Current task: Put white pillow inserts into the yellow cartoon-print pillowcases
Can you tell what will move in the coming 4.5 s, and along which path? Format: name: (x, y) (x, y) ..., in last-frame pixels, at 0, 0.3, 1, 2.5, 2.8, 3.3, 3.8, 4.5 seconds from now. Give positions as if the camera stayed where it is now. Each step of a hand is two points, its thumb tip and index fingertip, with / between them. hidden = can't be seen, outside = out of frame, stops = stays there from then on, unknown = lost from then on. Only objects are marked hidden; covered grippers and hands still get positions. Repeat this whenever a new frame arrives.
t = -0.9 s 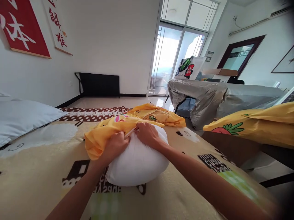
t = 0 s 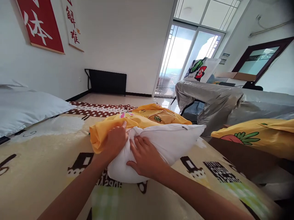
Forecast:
white pillow insert: (152, 150) (158, 145) (165, 143) (180, 140) (181, 139) (179, 139) (180, 139) (181, 137)
yellow cartoon-print pillowcase: (117, 126) (117, 128) (136, 112) (149, 110) (155, 109) (155, 110) (155, 110) (155, 107)
left hand: (125, 130)/(125, 128) (135, 133)/(133, 133) (141, 134)/(141, 128) (162, 129)/(163, 132) (158, 125)/(159, 123) (158, 128)/(160, 127) (158, 128)/(160, 127) (154, 125)/(155, 123)
right hand: (127, 164)/(130, 142) (127, 156)/(130, 143) (161, 135)/(166, 123) (168, 127)/(168, 127) (171, 127)/(175, 124) (170, 128)/(174, 126) (170, 128)/(174, 127) (161, 136)/(159, 127)

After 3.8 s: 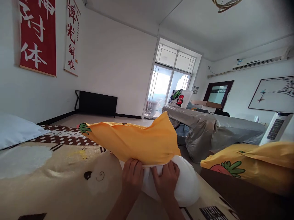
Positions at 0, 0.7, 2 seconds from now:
white pillow insert: (166, 179) (166, 178) (183, 180)
yellow cartoon-print pillowcase: (137, 141) (137, 137) (140, 148)
left hand: (140, 165)/(142, 163) (135, 160)/(137, 158) (157, 179)/(159, 183)
right hand: (154, 164)/(159, 161) (144, 176)/(141, 163) (151, 173)/(149, 175)

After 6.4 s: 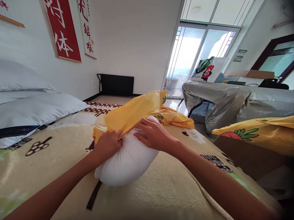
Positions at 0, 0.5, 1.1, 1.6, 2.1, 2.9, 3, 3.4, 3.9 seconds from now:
white pillow insert: (129, 154) (124, 148) (124, 146) (131, 121) (142, 134) (148, 131) (150, 132) (153, 134) (165, 137)
yellow cartoon-print pillowcase: (129, 114) (121, 111) (118, 110) (169, 89) (179, 116) (169, 113) (169, 112) (159, 111) (155, 113)
left hand: (117, 138)/(119, 141) (116, 127)/(119, 128) (112, 127)/(117, 129) (104, 95)/(109, 98) (118, 115)/(116, 119) (121, 124)/(116, 128) (119, 125)/(115, 131) (118, 132)/(118, 139) (127, 129)/(124, 138)
right hand: (136, 133)/(137, 129) (131, 143)/(130, 126) (121, 118)/(119, 116) (137, 102)/(138, 104) (120, 146)/(118, 133) (136, 131)/(130, 126) (134, 134)/(128, 130) (124, 134)/(121, 132) (130, 127)/(132, 130)

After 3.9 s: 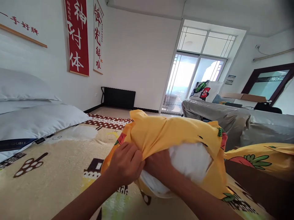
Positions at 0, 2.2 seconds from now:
white pillow insert: (179, 165) (161, 174)
yellow cartoon-print pillowcase: (170, 139) (156, 152)
left hand: (141, 155)/(137, 166) (136, 161)/(132, 170)
right hand: (140, 149)/(141, 153) (155, 168)/(150, 161)

